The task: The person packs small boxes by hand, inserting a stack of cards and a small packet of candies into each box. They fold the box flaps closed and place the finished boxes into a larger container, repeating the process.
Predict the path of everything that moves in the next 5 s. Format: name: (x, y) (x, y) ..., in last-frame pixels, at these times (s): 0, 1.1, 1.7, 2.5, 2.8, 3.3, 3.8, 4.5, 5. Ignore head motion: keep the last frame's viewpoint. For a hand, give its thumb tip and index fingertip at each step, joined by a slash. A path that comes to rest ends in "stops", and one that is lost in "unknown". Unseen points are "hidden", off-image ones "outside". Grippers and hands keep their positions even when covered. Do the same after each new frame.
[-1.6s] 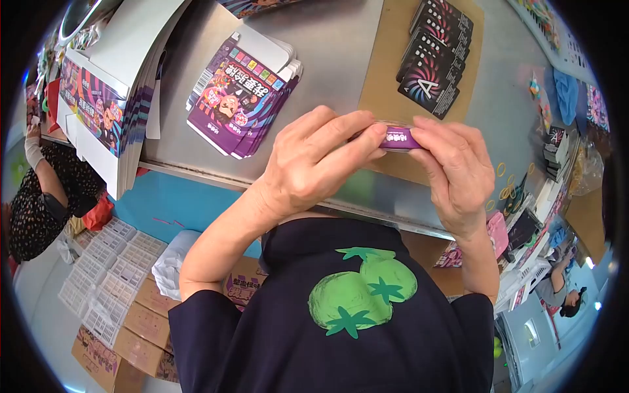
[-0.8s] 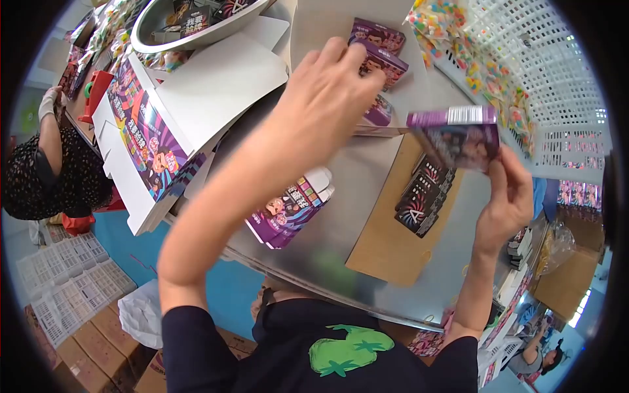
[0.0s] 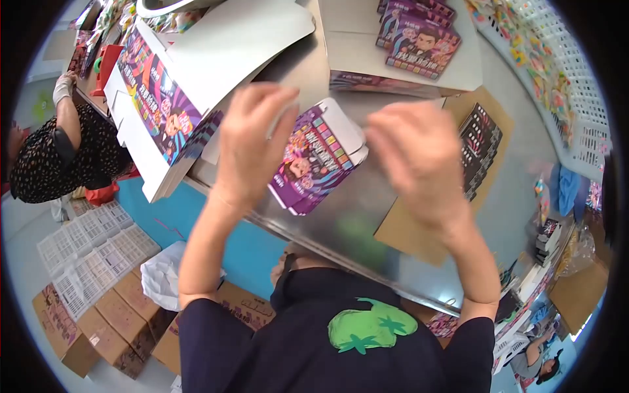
small purple printed box: (314, 157) (411, 243) (388, 280) (396, 287) (390, 287) (407, 296) (410, 231) (403, 224) (399, 232)
small stack of black cards: (470, 177) (470, 177) (470, 177) (470, 177) (470, 177) (470, 177) (470, 177) (448, 194) (448, 197)
left hand: (296, 111)/(291, 90) (403, 222)/(404, 208) (388, 254)/(393, 244) (410, 266)/(411, 264) (390, 275)/(410, 267) (396, 271)/(435, 266) (401, 256)/(422, 197) (397, 254)/(411, 186) (392, 255)/(406, 187)
right hand: (375, 137)/(380, 119) (444, 221)/(456, 210) (419, 273)/(419, 266) (431, 272)/(423, 265) (409, 284)/(412, 264) (426, 279)/(435, 253) (472, 269)/(491, 258) (442, 213)/(465, 185) (445, 212)/(466, 181)

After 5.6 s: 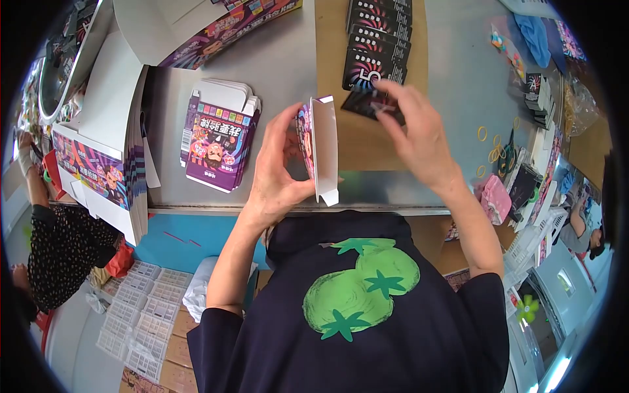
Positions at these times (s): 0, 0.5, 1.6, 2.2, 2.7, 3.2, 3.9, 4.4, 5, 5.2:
small purple printed box: (316, 147) (322, 153) (350, 141) (363, 53) (345, 61) (361, 117) (348, 159) (345, 160) (338, 154) outside
small stack of black cards: (374, 103) (374, 100) (393, 106) (366, 74) (346, 54) (368, 111) hidden hidden hidden hidden
packet of colorful candies: hidden hidden hidden hidden outside (367, 117) (343, 160) hidden hidden hidden
left hand: (336, 182)/(302, 106) (333, 179)/(303, 107) (346, 191)/(354, 138) (357, 65)/(368, 74) (285, 64)/(342, 79) (309, 137)/(350, 124) (309, 156)/(317, 137) (325, 171)/(331, 151) (315, 171)/(320, 151) (228, 111)/(195, 79)
right hand: (382, 120)/(377, 92) (380, 115)/(382, 78) (424, 110)/(393, 82) (387, 26)/(360, 5) outside (416, 93)/(408, 70) (384, 164)/(369, 147) (379, 172)/(360, 154) (376, 161)/(361, 151) (403, 0)/outside

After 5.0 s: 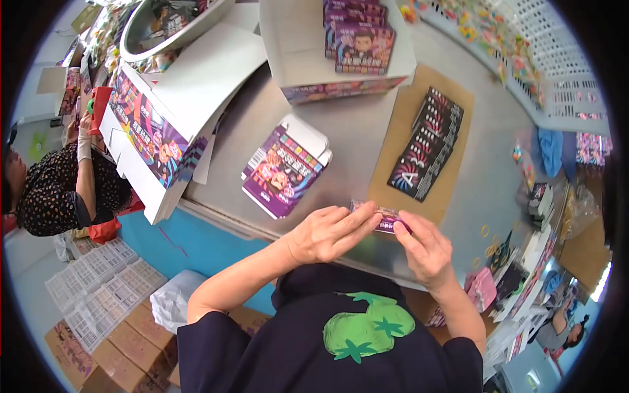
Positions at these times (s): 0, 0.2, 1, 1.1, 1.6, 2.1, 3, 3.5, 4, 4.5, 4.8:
small purple printed box: (381, 218) (422, 100) (367, 61) stops
small purple printed box: (285, 169) (285, 169) (313, 169) (330, 172) (383, 215) (372, 255) (373, 267) (374, 269) (388, 224) (371, 210) (370, 217)
small stack of black cards: (412, 178) (412, 178) (412, 178) (412, 178) (412, 178) (412, 178) (412, 178) (412, 178) (412, 178) (412, 178) (407, 190)
left hand: (359, 226)/(373, 212) (329, 156)/(324, 121) (320, 191)/(298, 144) (334, 196)/(319, 149) (372, 205)/(371, 196) (360, 233)/(365, 223) (375, 241)/(377, 241) (365, 269)/(387, 248) (378, 242)/(388, 178) (378, 249)/(369, 183) (375, 249)/(372, 181)
right hand: (406, 231)/(401, 221) (468, 129)/(471, 111) (319, 169)/(321, 154) (342, 174)/(345, 162) (404, 216)/(409, 201) (399, 248)/(402, 230) (404, 250)/(397, 243) (385, 269)/(385, 244) (479, 275)/(491, 267) (408, 209)/(424, 179) (405, 212)/(420, 174)

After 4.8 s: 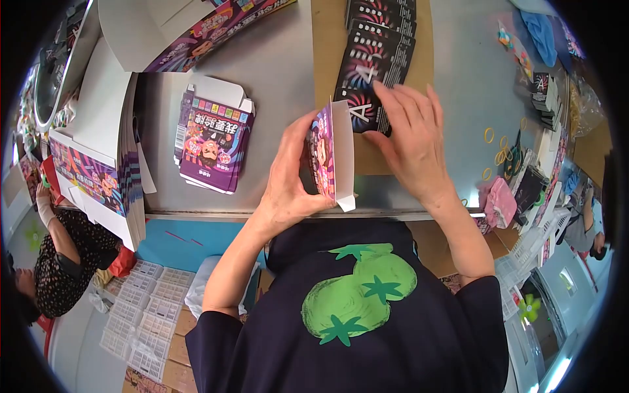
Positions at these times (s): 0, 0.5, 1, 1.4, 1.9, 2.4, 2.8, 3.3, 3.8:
small purple printed box: (330, 157) (329, 157) (324, 153) (306, 149) (359, 143) (344, 94) (356, 140) (361, 147) (364, 155)
small stack of black cards: (366, 110) (364, 107) (359, 108) (364, 117) (352, 93) (335, 64) hidden hidden hidden
left hand: (348, 197)/(316, 113) (347, 197)/(315, 120) (347, 200)/(314, 115) (311, 198)/(296, 125) (356, 168)/(366, 120) (280, 107)/(345, 124) (315, 153)/(362, 139) (325, 170)/(330, 139) (341, 175)/(351, 155)
right hand: (377, 136)/(377, 84) (381, 129)/(381, 72) (379, 126)/(377, 81) (385, 128)/(383, 101) (380, 110)/(349, 76) outside (416, 120)/(404, 91) (391, 153)/(387, 130) (398, 162)/(381, 149)

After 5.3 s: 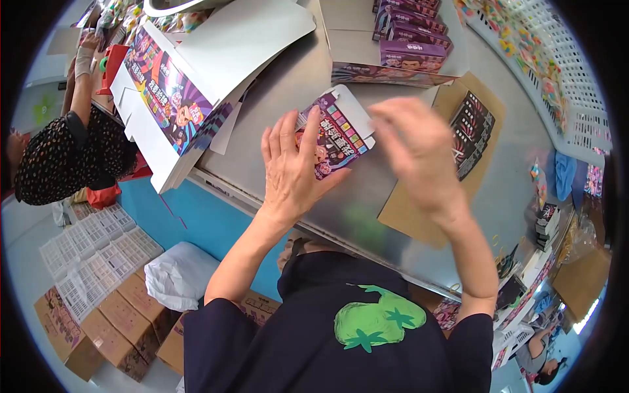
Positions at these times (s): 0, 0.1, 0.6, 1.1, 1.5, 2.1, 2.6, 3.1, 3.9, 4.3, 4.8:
small purple printed box: (332, 136) (335, 135) (407, 217) (410, 227) (392, 261) (398, 266) (395, 270) (402, 269) (409, 210) stops
small stack of black cards: (464, 157) (464, 157) (464, 157) (464, 157) (464, 157) (464, 157) (464, 157) (464, 157) (446, 173) (442, 175) (442, 178)
left hand: (339, 171)/(316, 110) (342, 171)/(323, 111) (403, 196)/(406, 172) (408, 200)/(409, 193) (386, 237)/(388, 234) (413, 245)/(415, 242) (392, 257)/(415, 249) (384, 250)/(427, 247) (407, 239)/(420, 172) (407, 244)/(413, 174) (404, 237)/(420, 173)
right hand: (380, 127)/(376, 106) (355, 143)/(356, 123) (431, 190)/(434, 180) (437, 224)/(450, 205) (419, 247)/(420, 234) (428, 254)/(421, 247) (414, 265)/(418, 245) (432, 263)/(438, 240) (440, 197)/(458, 167) (441, 194)/(462, 163) (445, 193)/(464, 161)

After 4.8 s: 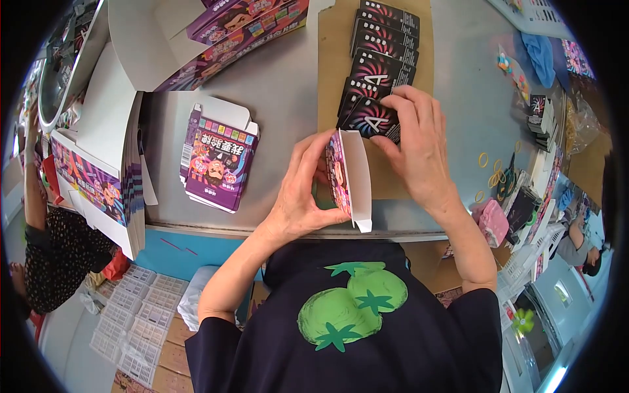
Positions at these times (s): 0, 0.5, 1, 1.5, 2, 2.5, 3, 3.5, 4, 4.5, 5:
small purple printed box: (234, 17) (234, 17) (234, 17) (234, 17) (234, 17) (234, 17) (234, 17) (234, 17) (234, 17) (234, 17) outside
small purple printed box: (348, 177) (336, 175) (299, 159) (337, 190) (343, 121) (337, 130) (350, 188) (357, 185) (367, 191) (358, 174) hidden
small stack of black cards: (371, 120) (372, 121) (369, 119) (373, 167) (353, 105) (340, 118) (358, 185) hidden hidden hidden hidden
packet of colorful candies: hidden hidden hidden hidden hidden outside (363, 191) (361, 186) hidden hidden hidden
left hand: (353, 209)/(334, 130) (349, 213)/(327, 132) (331, 218)/(310, 153) (323, 229)/(338, 194) (298, 153)/(351, 135) (293, 153)/(340, 140) (323, 220)/(357, 191) (315, 185)/(326, 162) (337, 201)/(351, 178) (326, 182)/(336, 158) outside
right hand: (387, 134)/(389, 88) (386, 139)/(387, 98) (387, 133)/(390, 99) (401, 168)/(386, 150) outside outside (416, 169)/(403, 160) (389, 190)/(382, 176) (390, 200)/(379, 180) (390, 178)/(381, 166) unknown

